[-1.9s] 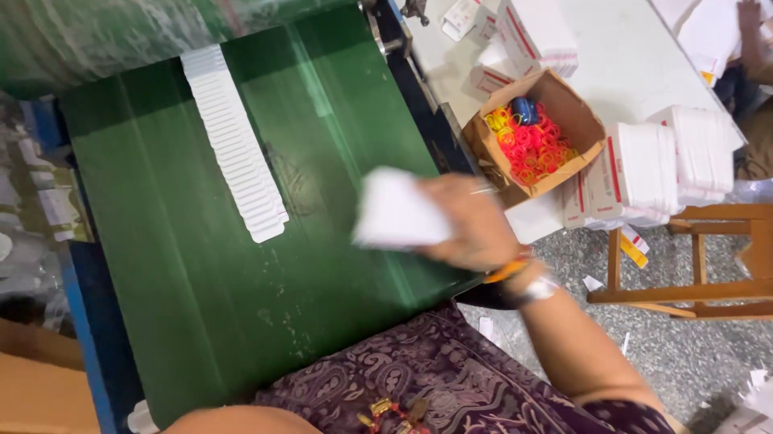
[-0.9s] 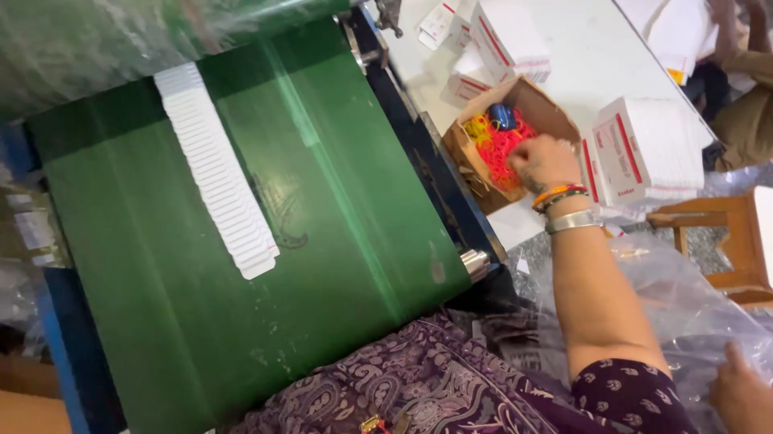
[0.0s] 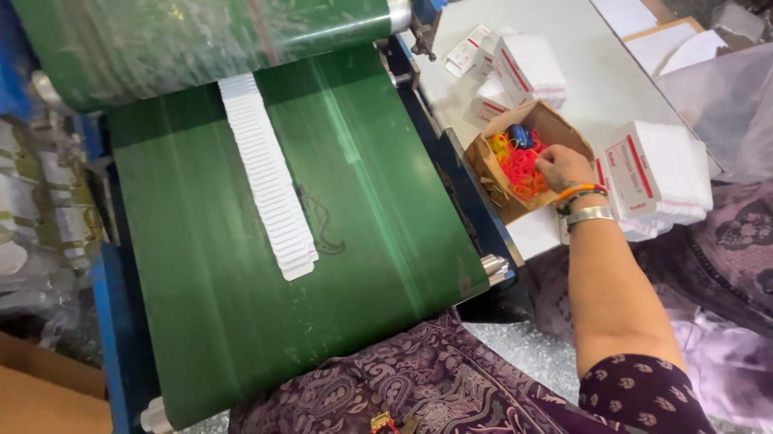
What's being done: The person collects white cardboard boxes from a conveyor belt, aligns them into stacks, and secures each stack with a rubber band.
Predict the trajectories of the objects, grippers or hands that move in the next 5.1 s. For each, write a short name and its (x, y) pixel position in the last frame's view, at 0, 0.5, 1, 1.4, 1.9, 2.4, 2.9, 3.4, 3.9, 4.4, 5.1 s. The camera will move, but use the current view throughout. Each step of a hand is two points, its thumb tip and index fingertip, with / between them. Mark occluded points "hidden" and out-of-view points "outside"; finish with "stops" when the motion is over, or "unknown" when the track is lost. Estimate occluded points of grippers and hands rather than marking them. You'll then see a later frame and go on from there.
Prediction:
stack of white cartons: (268, 178) (268, 178) (268, 178) (268, 178) (268, 178) (270, 161) (292, 154) (304, 266) (308, 284) (303, 254) (289, 265)
red rubber band: hidden (544, 145) (439, 205) (320, 374) hidden hidden hidden hidden hidden hidden hidden
right hand: (534, 164)/(539, 162) (551, 149)/(547, 141) (448, 208)/(447, 211) (332, 375)/(335, 375) (349, 283)/(357, 265) (303, 143)/(273, 161) (284, 121)/(275, 134) (333, 281)/(337, 243) (315, 330)/(333, 239) (420, 239)/(444, 187) (314, 299)/(293, 226)

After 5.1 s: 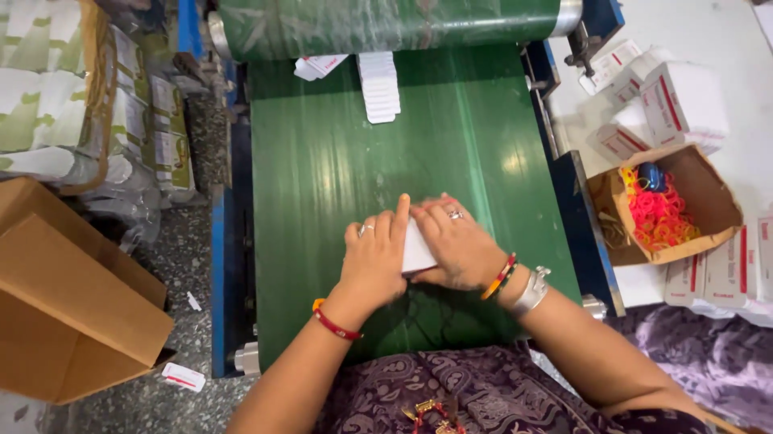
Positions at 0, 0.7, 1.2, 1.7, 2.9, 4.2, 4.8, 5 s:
stack of white cartons: (413, 244) (496, 206) (496, 207) (427, 248) (420, 255) (394, 246) (394, 247) (395, 261)
small bunch of red-striped cartons: (378, 87) (379, 84) (373, 102) (422, 181) (380, 207) (380, 212) (371, 218) (371, 226)
left hand: (401, 279)/(401, 201) (367, 97)/(376, 101) (369, 79)/(366, 92) (404, 221)/(403, 206) (421, 292)/(415, 212) (412, 290)/(381, 220) (415, 297)/(380, 229) (413, 300)/(382, 237)
right hand: (415, 280)/(415, 203) (499, 244)/(523, 199) (495, 246)/(513, 204) (436, 274)/(433, 218) (398, 188)/(393, 179) (423, 194)/(438, 186) (408, 205)/(407, 192) (399, 214)/(398, 205)

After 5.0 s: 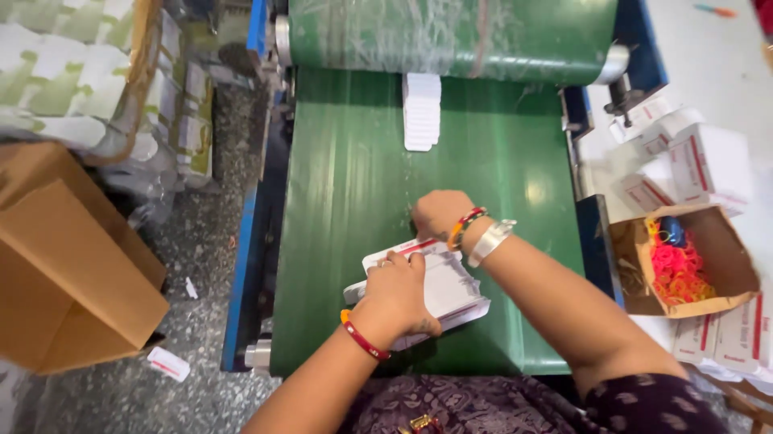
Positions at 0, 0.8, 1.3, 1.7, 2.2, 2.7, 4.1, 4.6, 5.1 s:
stack of white cartons: (429, 295) (426, 302) (411, 311) (427, 266) (436, 256) (496, 330) (510, 290) (518, 316) (506, 315)
red rubber band: hidden hidden hidden hidden hidden hidden (531, 346) (547, 321) hidden
left hand: (434, 335)/(410, 263) (419, 335)/(427, 266) (406, 323)/(389, 245) (435, 303)/(431, 215) (422, 290)/(422, 233) (475, 358)/(501, 323) (480, 293)/(510, 262) (488, 341)/(521, 275) (471, 318)/(450, 252)
right hand: (426, 240)/(425, 230) (446, 262)/(439, 257) (433, 339)/(433, 271) (443, 294)/(444, 219) (454, 296)/(479, 215) (563, 284)/(495, 278) (555, 358)/(559, 332) (566, 343)/(597, 291) (505, 362)/(545, 274)

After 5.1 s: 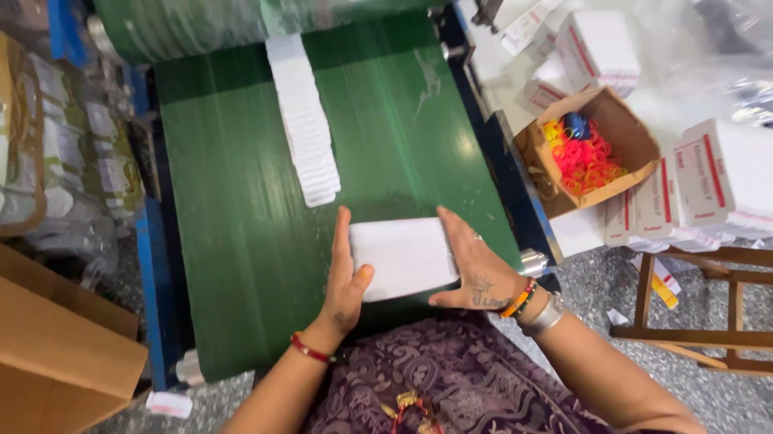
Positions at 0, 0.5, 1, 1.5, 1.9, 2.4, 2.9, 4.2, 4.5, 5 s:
stack of white cartons: (402, 257) (516, 152) (623, 26) (612, 17) stops
stack of white cartons: (303, 121) (303, 121) (303, 121) (303, 121) (303, 121) (303, 121) (303, 121) (303, 121) (303, 121) (309, 165)
red rubber band: hidden hidden hidden hidden (593, 152) (522, 174) (453, 278) hidden hidden hidden
left hand: (370, 270)/(346, 215) (428, 243)/(403, 196) (471, 249)/(460, 196) (469, 256)/(458, 202) (462, 263)/(453, 217) (468, 247)/(454, 212) (440, 275)/(437, 268) outside outside/(528, 394) (310, 253)/(309, 235)
right hand: (431, 302)/(444, 207) (518, 192)/(549, 125) (607, 38)/(663, 1) (573, 162)/(576, 160) (593, 154)/(595, 154) (535, 177)/(530, 179) (514, 306)/(474, 301) (579, 284)/(563, 263) (490, 263)/(472, 245) (359, 225)/(369, 212)

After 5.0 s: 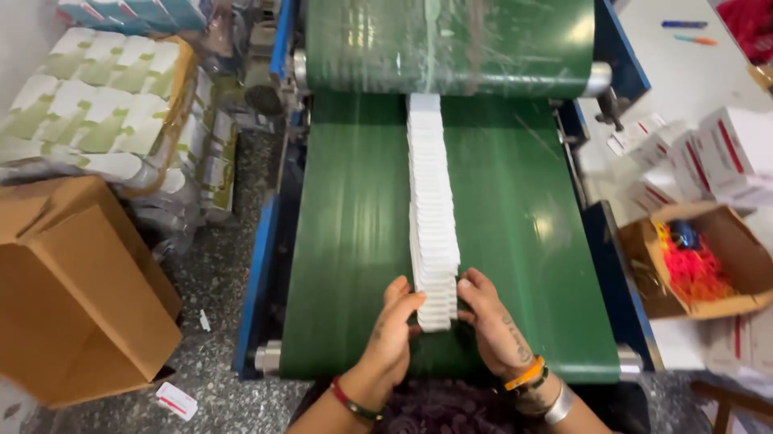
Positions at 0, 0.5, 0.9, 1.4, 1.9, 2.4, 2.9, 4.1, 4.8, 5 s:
stack of white cartons: (432, 215) (438, 172) (433, 176) (451, 316) (464, 278) (441, 256) (419, 261) (469, 281) (451, 298) (451, 301)
small bunch of red-striped cartons: hidden hidden hidden (416, 119) (416, 119) (416, 119) (416, 119) (444, 212) (463, 247) (468, 249)
left hand: (415, 295)/(406, 278) (418, 130)/(416, 135) (420, 133)/(415, 132) (446, 323)/(431, 286) (476, 333)/(452, 248) (422, 287)/(436, 217) (424, 284)/(418, 205) (401, 229)/(407, 219) (419, 258)/(440, 233) (431, 259)/(450, 235)
right hand: (468, 281)/(467, 271) (460, 120)/(422, 134) (436, 137)/(424, 142) (460, 312)/(441, 294) (466, 293)/(454, 266) (519, 288)/(552, 233) (414, 297)/(424, 213) (495, 308)/(488, 247) (473, 326)/(467, 261) (473, 326)/(471, 265)

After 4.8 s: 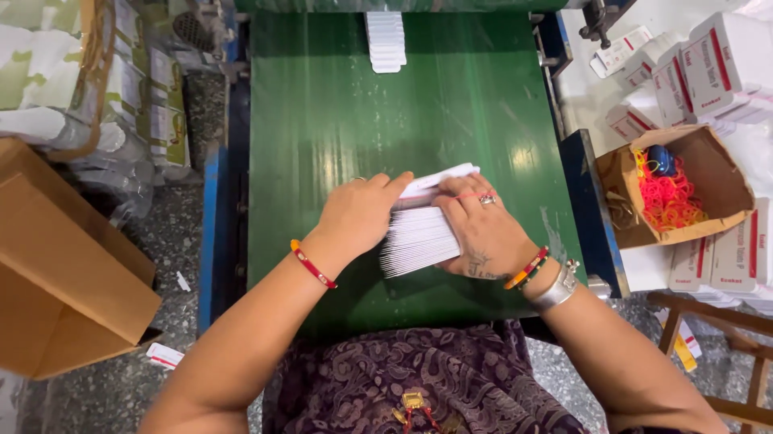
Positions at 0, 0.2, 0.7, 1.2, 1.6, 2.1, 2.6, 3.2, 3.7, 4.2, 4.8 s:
stack of white cartons: (423, 240) (422, 244) (424, 255) (423, 264) (424, 241) (433, 227) (427, 229) (405, 279) (429, 234) (390, 221) (415, 249)
small bunch of red-striped cartons: (429, 186) (433, 188) (436, 197) (433, 202) hidden hidden hidden hidden hidden hidden hidden
red rubber band: hidden hidden hidden hidden hidden hidden hidden (468, 264) (437, 254) (415, 280) hidden
left hand: (385, 201)/(406, 172) (397, 201)/(416, 173) (430, 194)/(427, 197) (420, 195)/(423, 192) (435, 267)/(420, 210) (416, 267)/(414, 185) (400, 256)/(408, 212) (398, 314)/(426, 276) (435, 288)/(399, 219) (385, 227)/(411, 206) (392, 268)/(339, 202)
right hand: (443, 267)/(435, 201) (444, 267)/(439, 204) (452, 272)/(439, 215) (456, 296)/(437, 228) (429, 277)/(419, 194) (464, 267)/(493, 169) (446, 277)/(475, 192) (525, 236)/(510, 248) outside/(437, 297) (458, 342)/(453, 285) (454, 290)/(485, 191)

